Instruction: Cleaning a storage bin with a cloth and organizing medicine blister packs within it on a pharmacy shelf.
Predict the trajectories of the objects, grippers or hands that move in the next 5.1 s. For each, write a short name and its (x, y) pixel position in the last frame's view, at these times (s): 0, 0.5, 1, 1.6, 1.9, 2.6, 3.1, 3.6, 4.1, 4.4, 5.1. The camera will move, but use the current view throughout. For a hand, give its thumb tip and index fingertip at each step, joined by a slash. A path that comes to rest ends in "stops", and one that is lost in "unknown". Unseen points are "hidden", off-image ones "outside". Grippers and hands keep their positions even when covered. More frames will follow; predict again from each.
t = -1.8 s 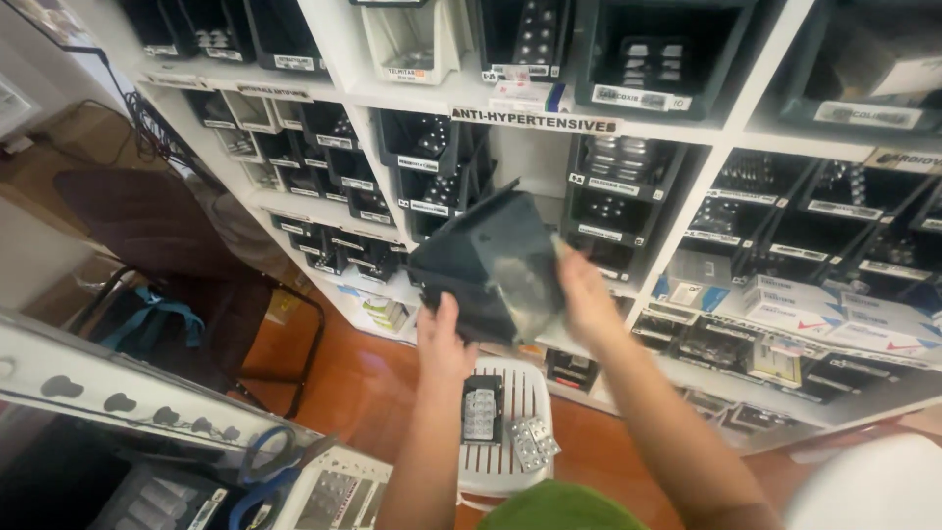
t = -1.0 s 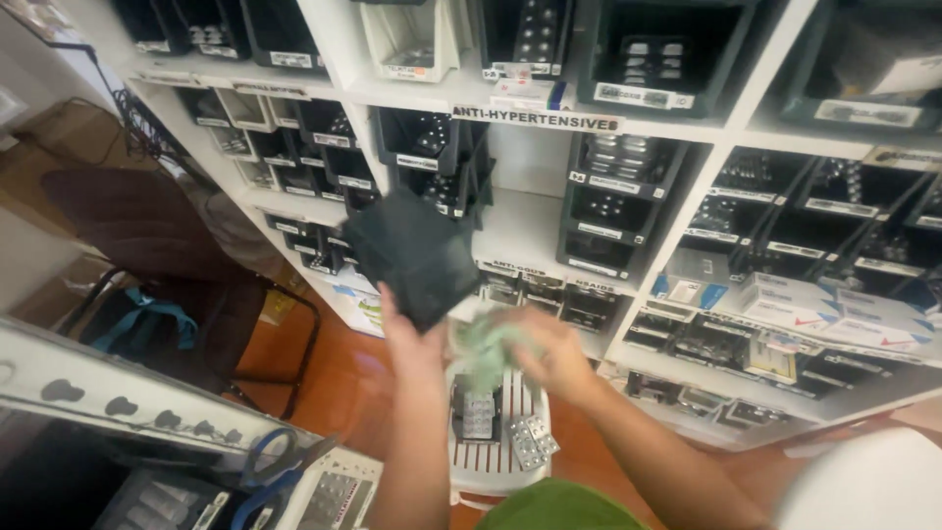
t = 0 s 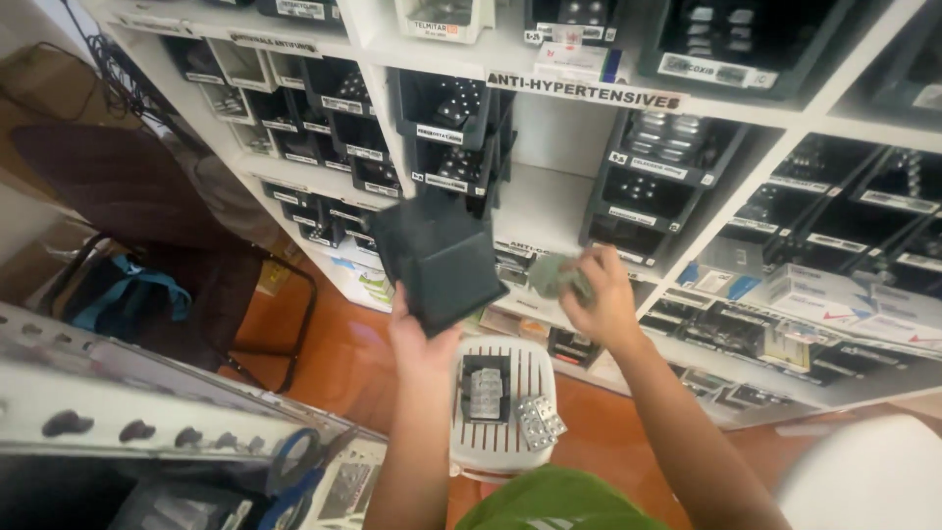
black plastic storage bin: (437, 261) (524, 291) (538, 291) (553, 155) (558, 154) (560, 195) stops
green cleaning cloth: (556, 275) (553, 363) (581, 339) (641, 379) (650, 389) (643, 441) (614, 487) (582, 449) (574, 428) (613, 371) (570, 346)
silver pill blister pack: (546, 418) (546, 418) (546, 418) (546, 418) (546, 418) (546, 418) (546, 418) (546, 418) (544, 401) (549, 389) (551, 344)
left hand: (401, 274)/(422, 265) (477, 301)/(506, 306) (512, 303)/(497, 299) (507, 167)/(510, 164) (518, 171)/(519, 168) (543, 325)/(535, 335) (537, 442)/(529, 456) (539, 456)/(541, 471) (532, 366)/(524, 364) (532, 350)/(553, 336) (527, 312)/(567, 299)
right hand: (565, 294)/(561, 278) (557, 327)/(568, 330) (576, 294)/(583, 302) (636, 342)/(642, 357) (656, 354)/(661, 365) (642, 437)/(653, 434) (598, 474)/(601, 456) (575, 420)/(572, 429) (565, 435)/(557, 405) (603, 374)/(596, 352) (556, 372)/(551, 341)

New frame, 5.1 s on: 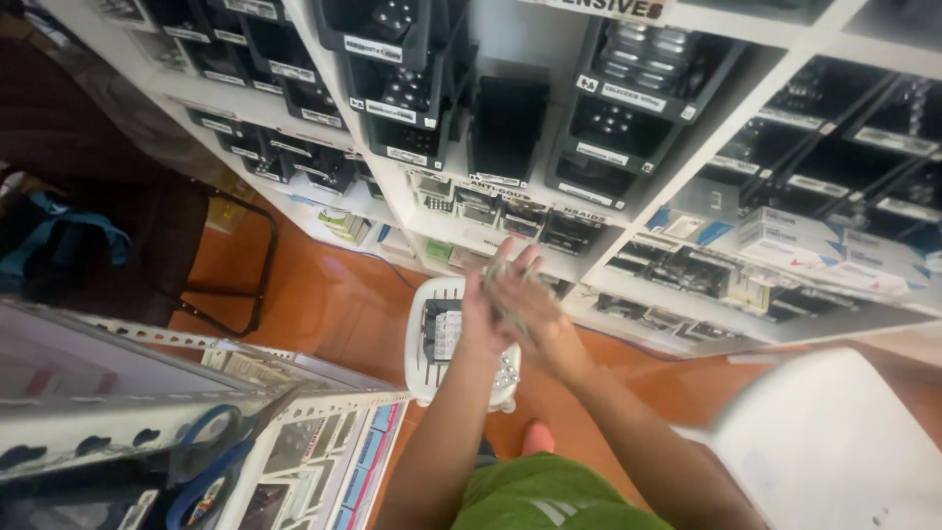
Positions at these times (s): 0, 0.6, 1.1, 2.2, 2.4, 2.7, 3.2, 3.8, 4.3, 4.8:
green cleaning cloth: (509, 294) (547, 319) (481, 255) (527, 299) (536, 306) (556, 333) (577, 343) (584, 351) (579, 363) (548, 420)
silver pill blister pack: (497, 287) (521, 265) hidden (474, 226) (494, 224) (508, 152) (500, 143) stops
left hand: (469, 256)/(512, 241) (486, 260)/(499, 223) (442, 241)/(508, 209) (464, 182)/(489, 186) (507, 188)/(502, 190) (513, 124)/(505, 110) (479, 139)/(483, 132) (495, 124)/(495, 118) (505, 195)/(509, 185) (498, 383)/(477, 383)
right hand: (494, 322)/(490, 289) (531, 273)/(540, 272) (479, 282)/(470, 242) (523, 285)/(528, 270) (523, 286)/(527, 268) (551, 311)/(545, 307) (570, 317)/(564, 316) (574, 333)/(570, 332) (569, 345)/(564, 338) (530, 395)/(535, 391)

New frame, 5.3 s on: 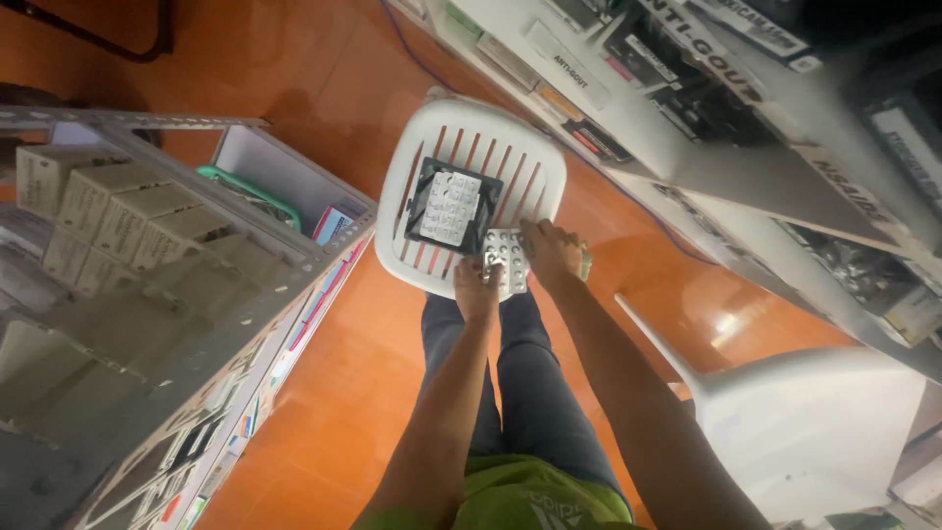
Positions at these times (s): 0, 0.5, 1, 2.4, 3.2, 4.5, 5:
green cleaning cloth: (580, 259) (578, 258) (515, 326) (523, 317) (667, 496) outside (872, 484)
silver pill blister pack: (505, 261) (505, 259) (500, 252) (517, 253) (566, 270) (646, 271) (645, 220)
left hand: (502, 268)/(481, 265) (485, 265)/(481, 268) (488, 263)/(499, 270) (508, 268)/(500, 261) (562, 251)/(597, 251) (732, 187)/(812, 170) (719, 86)/(856, 124)
right hand: (524, 243)/(526, 226) (533, 244)/(537, 234) (500, 301)/(503, 282) (521, 279)/(529, 269) (640, 452)/(648, 412) outside (856, 513)/(817, 504)

